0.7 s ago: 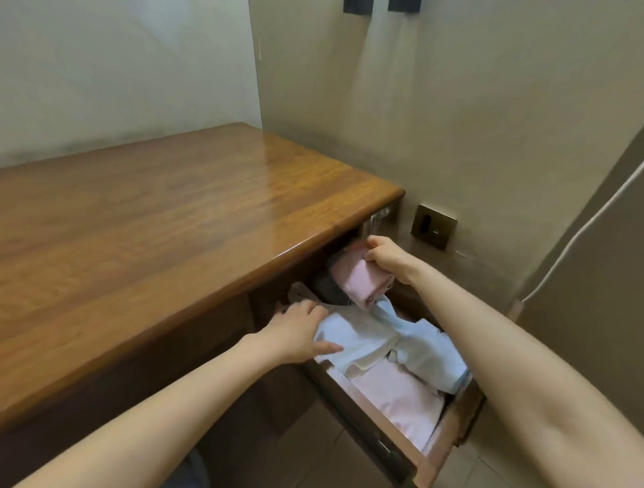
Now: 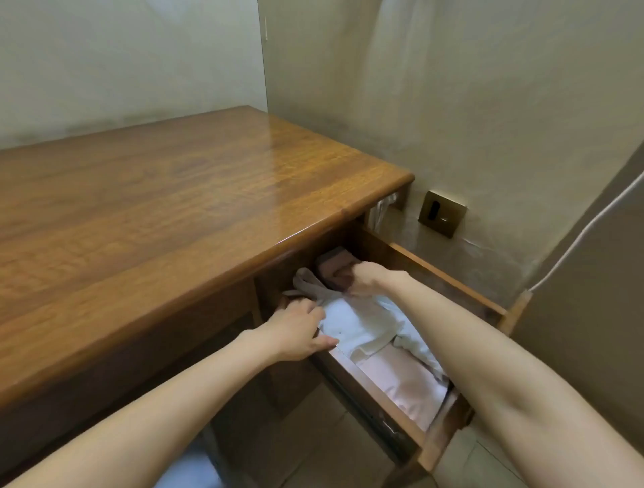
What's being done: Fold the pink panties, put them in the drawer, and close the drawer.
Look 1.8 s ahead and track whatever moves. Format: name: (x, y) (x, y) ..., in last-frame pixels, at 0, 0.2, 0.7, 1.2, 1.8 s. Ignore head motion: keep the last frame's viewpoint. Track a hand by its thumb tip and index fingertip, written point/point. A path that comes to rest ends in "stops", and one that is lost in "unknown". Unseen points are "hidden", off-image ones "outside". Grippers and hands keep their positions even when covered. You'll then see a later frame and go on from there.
wooden desk drawer: (387, 342) (387, 342) (394, 367) (347, 309) (312, 278)
left hand: (338, 338)/(327, 314) (419, 385)/(419, 336) (423, 485)/(434, 462) (313, 373)/(335, 360) (260, 318)/(263, 294)
right hand: (348, 291)/(350, 285) (366, 272)/(361, 258) (496, 330)/(499, 325) (397, 277)/(430, 267) (334, 273)/(337, 259)

